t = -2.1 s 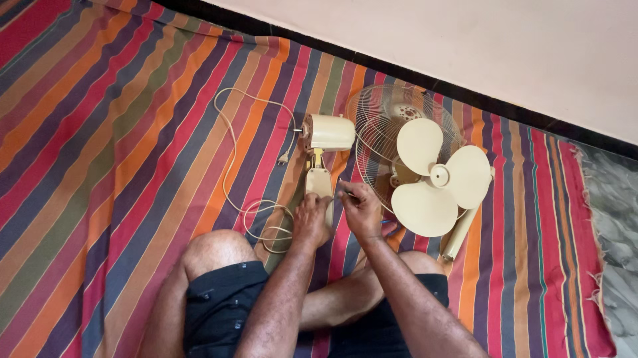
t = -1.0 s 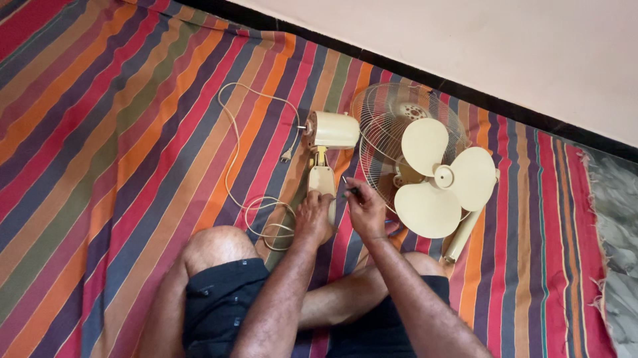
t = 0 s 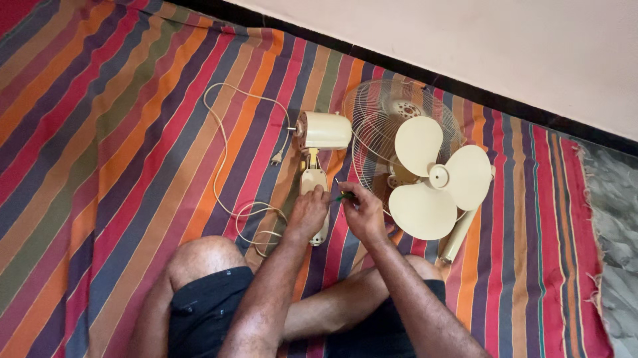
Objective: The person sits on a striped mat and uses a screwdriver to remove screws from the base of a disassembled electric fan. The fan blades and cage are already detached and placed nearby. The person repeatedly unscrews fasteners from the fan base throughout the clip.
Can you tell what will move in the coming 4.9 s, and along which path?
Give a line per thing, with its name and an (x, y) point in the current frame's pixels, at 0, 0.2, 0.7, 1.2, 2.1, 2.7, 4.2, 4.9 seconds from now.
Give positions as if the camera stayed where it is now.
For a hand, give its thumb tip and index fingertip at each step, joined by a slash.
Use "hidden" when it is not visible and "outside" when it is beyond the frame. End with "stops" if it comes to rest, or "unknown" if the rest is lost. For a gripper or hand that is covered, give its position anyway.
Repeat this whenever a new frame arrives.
small green screwdriver: (345, 197) (345, 197) (346, 201) (357, 202) (357, 235) (355, 235) (371, 230) (356, 229)
left hand: (323, 204)/(323, 199) (326, 204)/(324, 198) (329, 205)/(325, 199) (328, 204)/(328, 202) (331, 206)/(324, 201) (344, 207)/(345, 204) (319, 219)/(319, 216) (320, 234)/(326, 228)
right hand: (345, 199)/(342, 186) (345, 200)/(342, 188) (338, 200)/(343, 184) (356, 197)/(361, 187) (360, 219)/(355, 216) (350, 210)/(345, 212) (371, 214)/(365, 213) (357, 228)/(360, 216)

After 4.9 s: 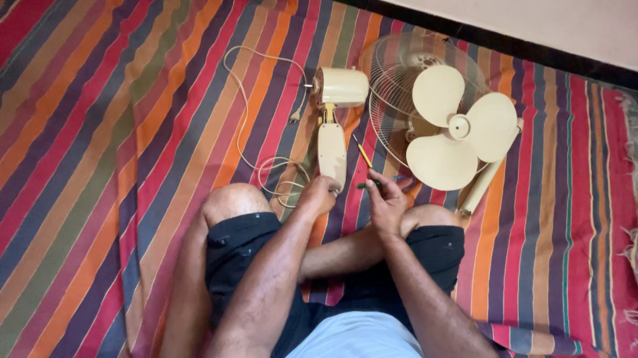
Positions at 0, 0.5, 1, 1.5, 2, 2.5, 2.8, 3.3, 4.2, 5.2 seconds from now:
small green screwdriver: (367, 185) (357, 185) (355, 184) (355, 184) (355, 184) stops
right hand: (368, 183)/(371, 172) (356, 184)/(357, 174) (353, 183)/(354, 174) (356, 181)/(357, 172) (353, 182)/(353, 174) (352, 182)/(352, 173) (350, 180)/(346, 170) stops

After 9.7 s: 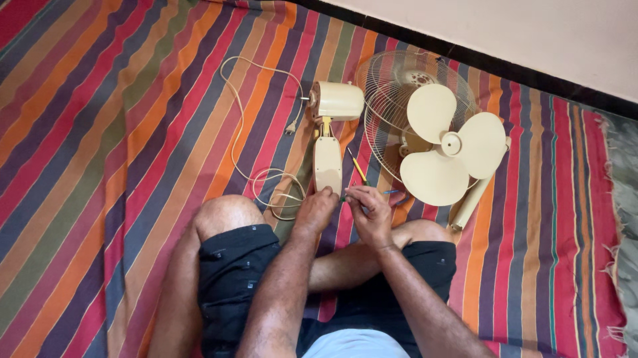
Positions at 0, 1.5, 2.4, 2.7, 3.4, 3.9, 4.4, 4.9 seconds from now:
small green screwdriver: (349, 199) (376, 191) (366, 182) (359, 187) (375, 180) (352, 193) stops
left hand: (333, 202)/(334, 202) (339, 202)/(334, 200) (340, 181)/(340, 186) (332, 178)/(331, 176) (318, 195)/(324, 193) (320, 196)/(326, 197) (324, 200)/(326, 200) (328, 199)/(326, 199)
right hand: (349, 198)/(348, 189) (395, 183)/(392, 175) (355, 182)/(357, 180) (358, 191)/(357, 189) (380, 164)/(374, 155) (355, 188)/(356, 181) stops

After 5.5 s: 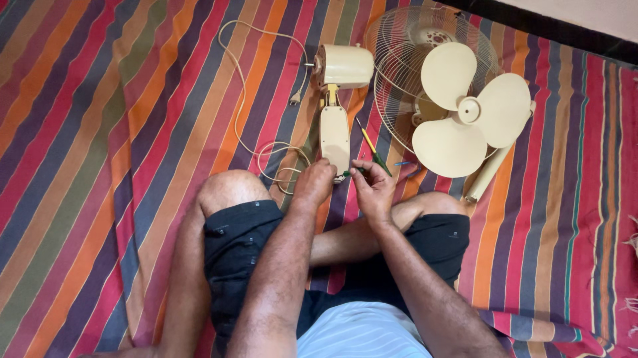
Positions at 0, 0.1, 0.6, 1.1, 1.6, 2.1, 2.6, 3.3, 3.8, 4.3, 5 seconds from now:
right hand: (353, 170)/(354, 163) (352, 171)/(353, 163) (342, 173)/(343, 163) (340, 170)/(341, 158) (343, 170)/(339, 157) (344, 172)/(342, 157) (342, 173)/(344, 159) (354, 169)/(358, 159) stops

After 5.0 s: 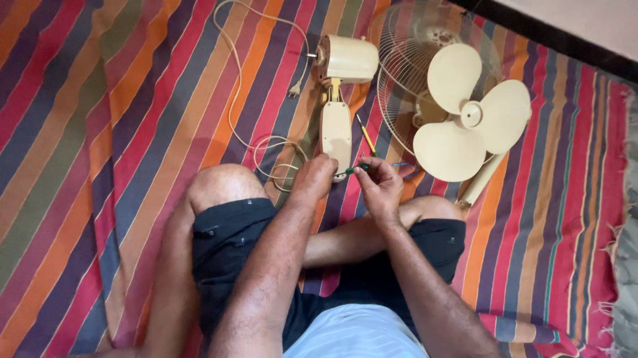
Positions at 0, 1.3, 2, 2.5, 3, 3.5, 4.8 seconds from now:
small green screwdriver: (355, 169) (362, 181) (343, 175) (343, 173) (370, 164) (366, 163) (365, 90)
left hand: (327, 172)/(331, 172) (332, 180)/(330, 171) (332, 176)/(330, 173) (330, 170)/(328, 172) (349, 168)/(348, 162) (343, 159)/(345, 155) (338, 109)/(339, 103)
right hand: (358, 169)/(362, 160) (366, 162)/(360, 160) (335, 177)/(339, 172) (338, 173)/(340, 169) (363, 167)/(365, 161) (360, 165)/(363, 158) (367, 91)/(371, 82)

